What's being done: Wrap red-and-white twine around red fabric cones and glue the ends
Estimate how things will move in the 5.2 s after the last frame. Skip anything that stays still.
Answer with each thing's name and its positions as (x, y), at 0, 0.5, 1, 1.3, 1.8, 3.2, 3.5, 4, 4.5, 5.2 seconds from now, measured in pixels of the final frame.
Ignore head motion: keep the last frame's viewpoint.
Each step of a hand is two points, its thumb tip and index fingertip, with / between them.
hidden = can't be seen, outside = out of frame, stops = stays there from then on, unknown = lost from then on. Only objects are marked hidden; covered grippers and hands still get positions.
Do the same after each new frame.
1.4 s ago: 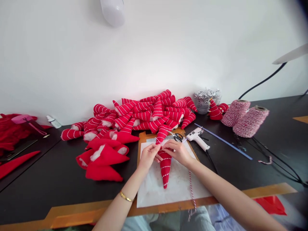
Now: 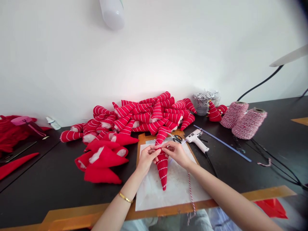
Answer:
white hot glue gun: (196, 139) (196, 139) (190, 136) (194, 137) (223, 114) hidden (178, 154) stops
right hand: (162, 148)/(160, 149) (163, 149)/(161, 151) (185, 131)/(184, 129) (196, 144)/(195, 140) (220, 120)/(220, 121) unknown

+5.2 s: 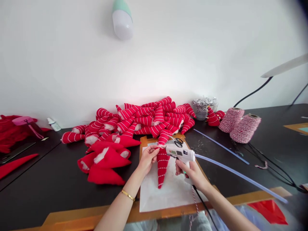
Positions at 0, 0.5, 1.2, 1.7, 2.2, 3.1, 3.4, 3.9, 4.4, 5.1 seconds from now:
twine-wrapped red cone: (163, 166) (162, 166) (163, 163) (164, 158) (160, 162) stops
white hot glue gun: (182, 155) (180, 154) (182, 132) (176, 143) (174, 144) (171, 147) stops
left hand: (160, 149)/(158, 149) (160, 149)/(157, 149) (161, 150)/(159, 148) (155, 144)/(154, 148) stops
right hand: (176, 160)/(178, 172) (174, 159)/(178, 172) (177, 136)/(177, 143) (171, 147)/(173, 156) unknown

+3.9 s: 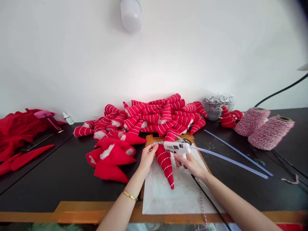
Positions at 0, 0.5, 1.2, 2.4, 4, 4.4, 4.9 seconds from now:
white hot glue gun: (179, 149) (179, 149) (178, 149) hidden hidden (186, 146) (182, 149)

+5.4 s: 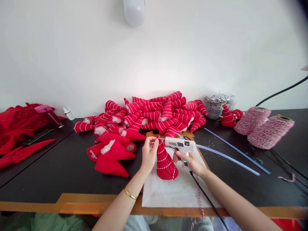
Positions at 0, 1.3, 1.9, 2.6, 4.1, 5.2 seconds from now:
twine-wrapped red cone: (165, 163) (166, 163) (165, 163) (166, 163) (170, 169) (194, 95)
white hot glue gun: (182, 146) (181, 145) (181, 145) (182, 145) (187, 138) (212, 136)
left hand: (158, 139)/(157, 141) (157, 138)/(156, 142) (157, 138)/(156, 142) (158, 139)/(156, 143) (174, 150)/(165, 147) (207, 97)/(198, 95)
right hand: (176, 151)/(177, 163) (175, 151)/(180, 164) (176, 151)/(180, 163) (176, 150)/(180, 163) (176, 146)/(176, 145) (207, 132)/(202, 136)

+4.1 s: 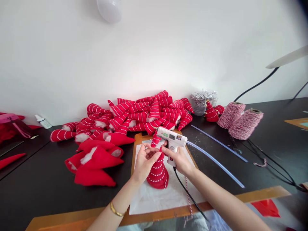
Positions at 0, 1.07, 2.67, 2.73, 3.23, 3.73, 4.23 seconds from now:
twine-wrapped red cone: (157, 172) (176, 96) (171, 94) stops
white hot glue gun: (173, 139) (200, 133) (174, 143) (174, 143) (174, 142) (171, 147) (167, 149)
plain red fabric cone: (100, 159) (100, 159) (152, 163) stops
left hand: (160, 152)/(151, 150) (188, 97)/(181, 94) (146, 142)/(145, 144) (146, 143)/(144, 146) (150, 145)/(149, 140) (148, 145)/(147, 146) (150, 145)/(147, 143)
right hand: (161, 148)/(163, 147) (191, 130)/(187, 135) (168, 146)/(165, 157) (168, 146)/(165, 157) (169, 145)/(167, 156) (165, 151)/(165, 161) (161, 154)/(163, 162)

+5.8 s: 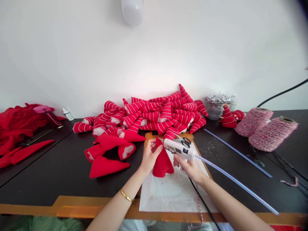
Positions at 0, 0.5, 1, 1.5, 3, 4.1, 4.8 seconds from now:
white hot glue gun: (181, 150) (182, 148) (202, 150) (217, 151) (217, 151) (217, 151) (211, 148)
plain red fabric cone: (162, 161) (162, 161) (161, 157) (160, 156) (172, 155) (169, 163) (169, 162)
length of red-and-white twine: (198, 189) (198, 189) (198, 189) (198, 189) (140, 179) (149, 173) (150, 170)
left hand: (163, 145)/(158, 143) (162, 144)/(158, 143) (159, 142)/(157, 143) (158, 142)/(155, 143) (154, 132)/(149, 133) (160, 145)/(156, 149) (160, 143)/(155, 147)

